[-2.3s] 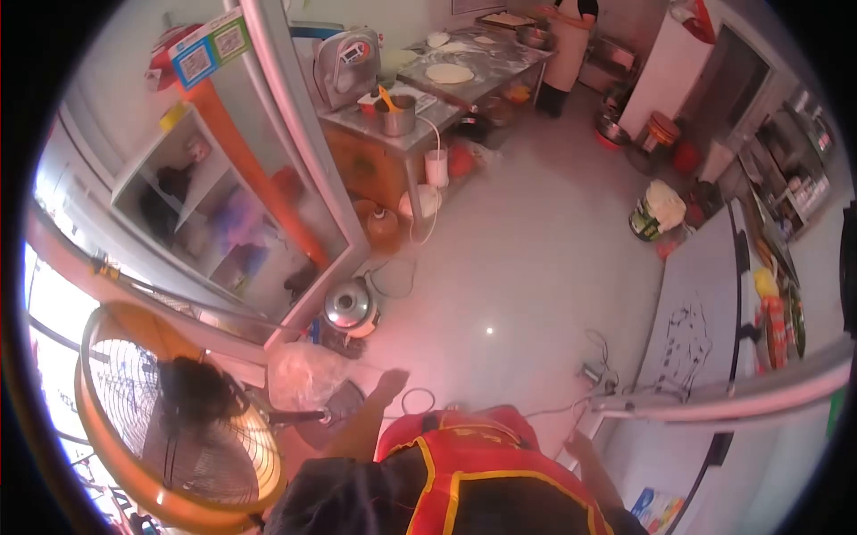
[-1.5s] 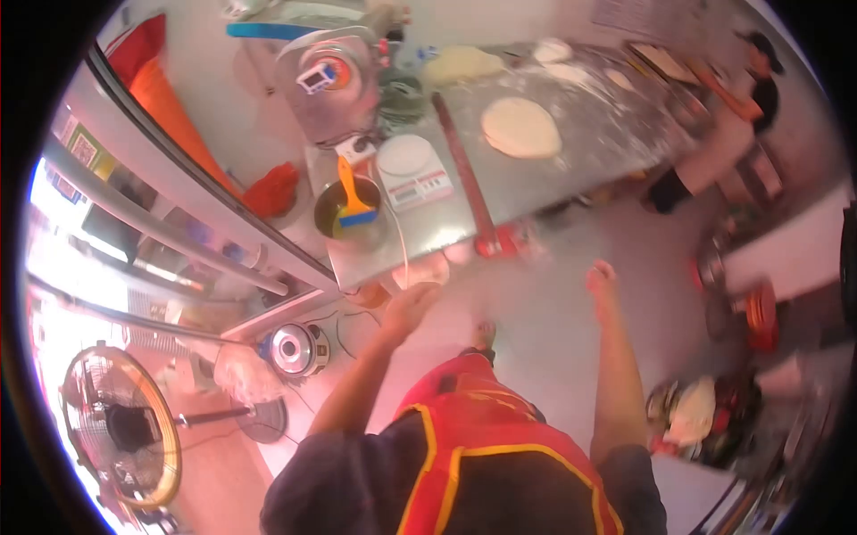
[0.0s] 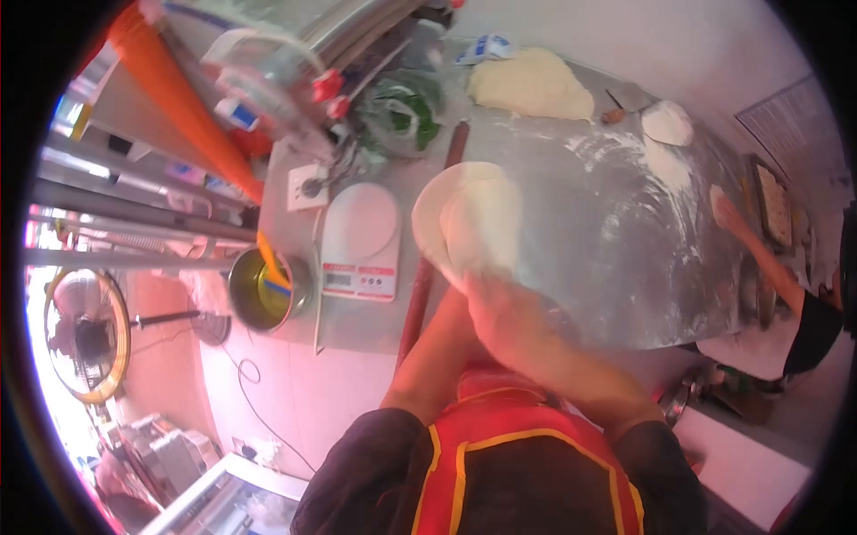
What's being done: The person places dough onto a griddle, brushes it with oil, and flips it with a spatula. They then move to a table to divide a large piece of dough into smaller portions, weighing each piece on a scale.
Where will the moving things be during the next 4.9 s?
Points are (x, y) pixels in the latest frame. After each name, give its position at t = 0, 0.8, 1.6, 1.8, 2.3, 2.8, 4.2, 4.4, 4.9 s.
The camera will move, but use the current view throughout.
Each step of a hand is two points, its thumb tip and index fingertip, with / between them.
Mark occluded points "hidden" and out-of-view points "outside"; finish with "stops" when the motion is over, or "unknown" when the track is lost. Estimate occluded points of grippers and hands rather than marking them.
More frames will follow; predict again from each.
flat round dough: (469, 221) outside outside outside (148, 512) (119, 482) (105, 461) (110, 465) (129, 487)
metal oil pot: (266, 288) (266, 288) (201, 372) (186, 416) (149, 449) (117, 415) (119, 436) stops
orange and blue brush: (272, 266) (272, 266) (199, 370) (183, 418) (144, 450) (113, 416) (117, 438) stops
left hand: (505, 219)/(502, 202) outside outside (174, 529)/(166, 528) (140, 501)/(136, 500) (114, 474)/(111, 475) (106, 460)/(108, 464) (110, 464)/(112, 468) (125, 489)/(128, 492)
right hand: (478, 305)/(478, 282) (295, 293)/(301, 290) (213, 379)/(214, 376) (190, 418)/(192, 419) (144, 443)/(146, 444) (115, 412)/(116, 413) (113, 430)/(114, 429) (109, 435)/(110, 434) (127, 481)/(132, 483)

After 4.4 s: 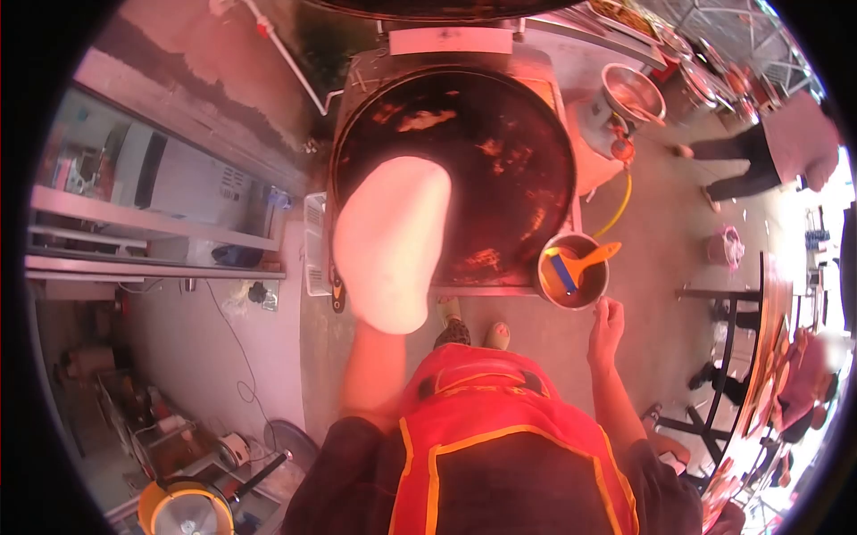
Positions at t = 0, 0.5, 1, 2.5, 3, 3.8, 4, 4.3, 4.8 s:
flat round dough: (392, 241) (333, 49) hidden hidden hidden hidden hidden hidden hidden
flat round dough: hidden hidden (436, 117) (387, 185) stops
flat round dough: hidden hidden hidden (429, 110) (433, 106) (468, 157) (475, 188) (464, 188) (464, 188)
left hand: (426, 225)/(412, 196) (381, 72)/(375, 62) (435, 135)/(429, 116) (367, 191)/(370, 190) (437, 141)/(438, 130) (459, 195)/(467, 192) (466, 217)/(472, 210) (433, 145)/(435, 140) (402, 117)/(406, 117)
right hand: (595, 298)/(592, 296) (393, 130)/(393, 121) (482, 132)/(481, 123) (419, 197)/(413, 189) (454, 136)/(451, 133) (511, 179)/(500, 178) (499, 184)/(495, 175) (472, 107)/(480, 108) (461, 92)/(465, 90)

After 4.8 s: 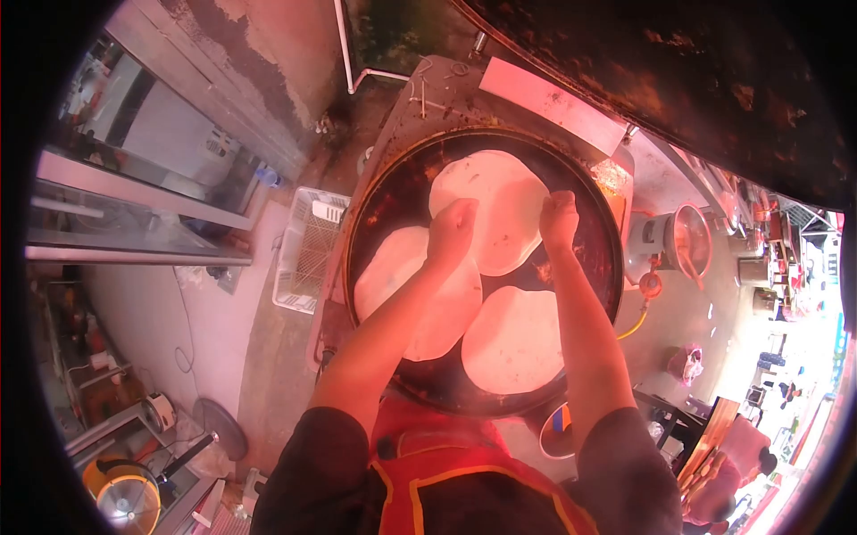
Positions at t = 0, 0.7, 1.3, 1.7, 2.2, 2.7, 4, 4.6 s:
flat round dough: hidden (489, 211) (490, 201) (487, 190) stops
flat round dough: (416, 293) (416, 293) (416, 293) (416, 293) (415, 292) (410, 287) (401, 275) (401, 275)
flat round dough: (514, 340) (514, 340) (514, 340) (514, 340) (514, 340) (514, 340) (507, 361) (503, 355)
flat round dough: (491, 211) (353, 246) (342, 270) (315, 283) (280, 312) (281, 320) (447, 314) (581, 268)
left hand: (472, 208)/(475, 204) (381, 201)/(380, 189) (382, 231)/(368, 215) (341, 241)/(331, 232) (306, 270)/(299, 264) (311, 279)/(304, 271) (498, 302)/(495, 295) (585, 277)/(590, 252)
right hand: (550, 197)/(554, 196) (472, 210)/(482, 177) (458, 194)/(469, 161) (436, 223)/(441, 189) (380, 306)/(374, 265) (383, 274)/(399, 234) (510, 363)/(541, 338) (640, 363)/(658, 340)

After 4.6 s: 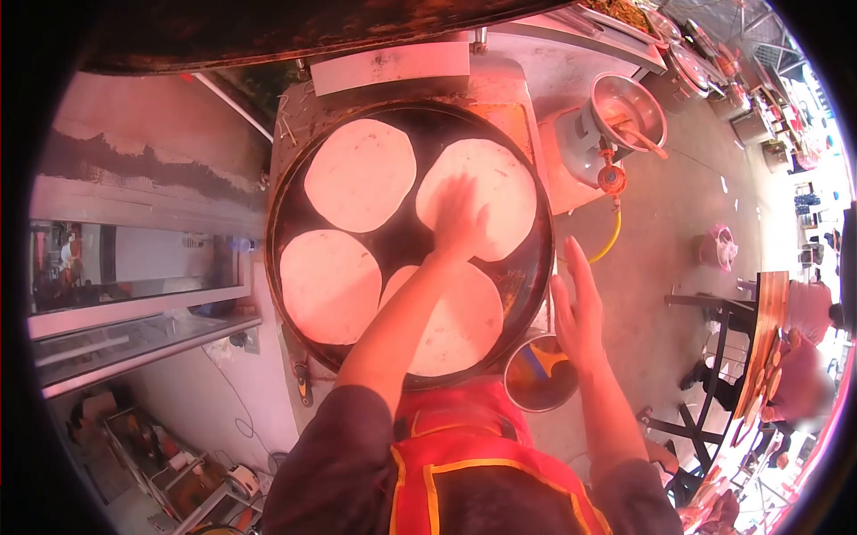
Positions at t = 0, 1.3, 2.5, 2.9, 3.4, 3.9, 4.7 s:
metal oil pot: (541, 373) (541, 373) (541, 373) (540, 375) (510, 406) (311, 310) (207, 320)
orange and blue brush: (545, 360) (545, 360) (545, 360) (544, 387) (515, 448) (348, 295) (370, 192)
left hand: (482, 206)/(472, 178) (449, 195)/(448, 164) (490, 410)/(486, 404) (513, 388)/(507, 395) (457, 415)/(451, 414) (276, 324)/(281, 323) (207, 357)/(215, 351)
right hand: (554, 277)/(571, 239) (458, 186)/(467, 154) (627, 364)/(637, 348) (556, 376)/(560, 363) (527, 446)/(529, 430) (372, 277)/(372, 272) (384, 177)/(383, 183)

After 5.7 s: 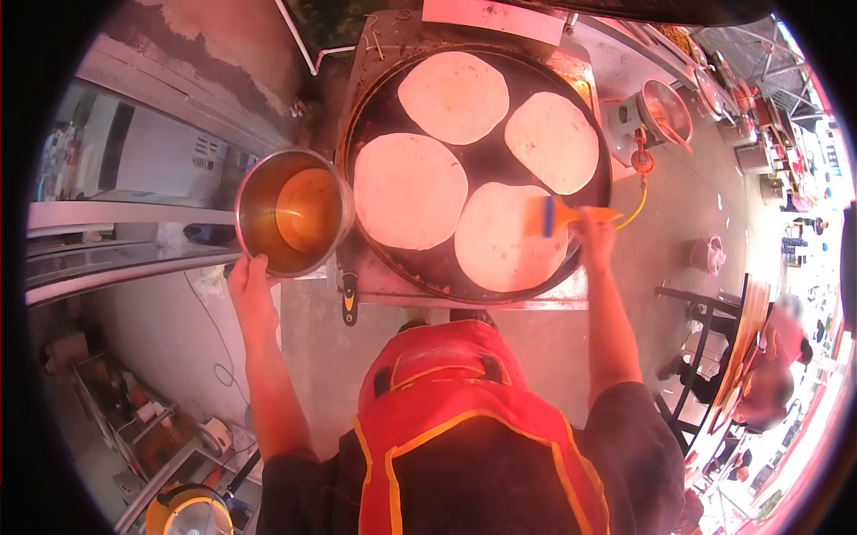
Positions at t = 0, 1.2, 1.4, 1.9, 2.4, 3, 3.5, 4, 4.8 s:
metal oil pot: (293, 213) (295, 225) (303, 213) (330, 179) (335, 169) (333, 175) (293, 209) (290, 211) (257, 255)
orange and blue brush: (564, 215) (554, 227) (600, 161) (607, 132) (544, 101) (598, 108) (426, 87) (392, 88) (386, 207)
left hand: (259, 257)/(268, 248) (255, 265)/(261, 254) (261, 258)/(267, 247) (280, 231)/(286, 221) (285, 223)/(291, 214) (285, 227)/(294, 218) (267, 268)/(274, 260) (268, 275)/(275, 265) (247, 305)/(255, 296)
right hand: (586, 208)/(582, 209) (563, 221)/(560, 219) (600, 167)/(598, 170) (607, 122)/(606, 120) (553, 103)/(552, 102) (592, 115)/(594, 109) (437, 84)/(436, 83) (404, 84)/(397, 77) (393, 222)/(377, 210)

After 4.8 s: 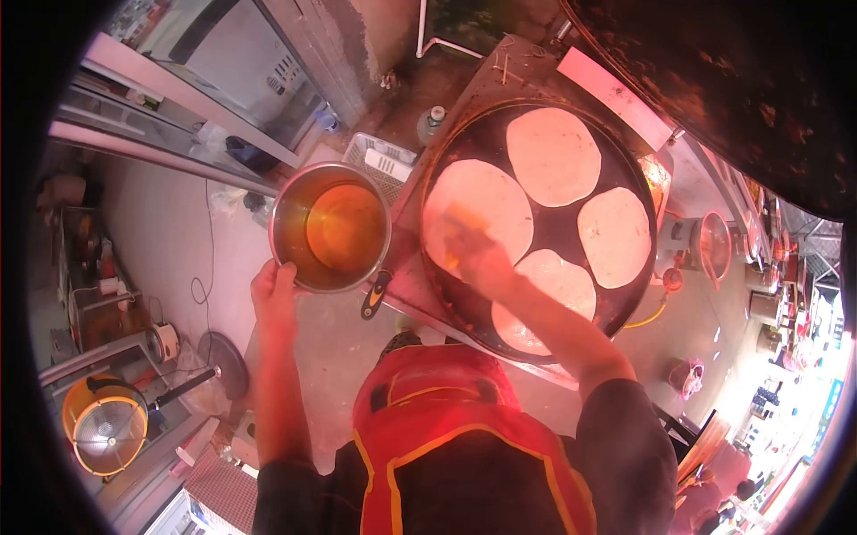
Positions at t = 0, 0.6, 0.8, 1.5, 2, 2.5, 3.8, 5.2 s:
metal oil pot: (331, 227) (305, 246) (309, 242) (340, 280) (405, 348) (551, 386) (569, 377) (533, 426)
orange and blue brush: (462, 234) (448, 259) (490, 267) (508, 287) (622, 289) (592, 420) (574, 361) (531, 414)
slotted metal spatula: hidden hidden hidden hidden hidden hidden (751, 214) (608, 164)
left hand: (288, 265)/(298, 259) (269, 284)/(280, 280) (270, 279)/(281, 275) (307, 326)/(314, 317) (371, 394)/(375, 383) (514, 416)/(516, 408) (562, 426)/(562, 420) (543, 465)/(539, 456)
right hand: (463, 251)/(454, 234) (456, 274)/(446, 263) (500, 266)/(499, 261) (518, 288)/(512, 282) (641, 288)/(638, 280) (616, 405)/(614, 394) (742, 259)/(740, 252) (623, 177)/(621, 189)

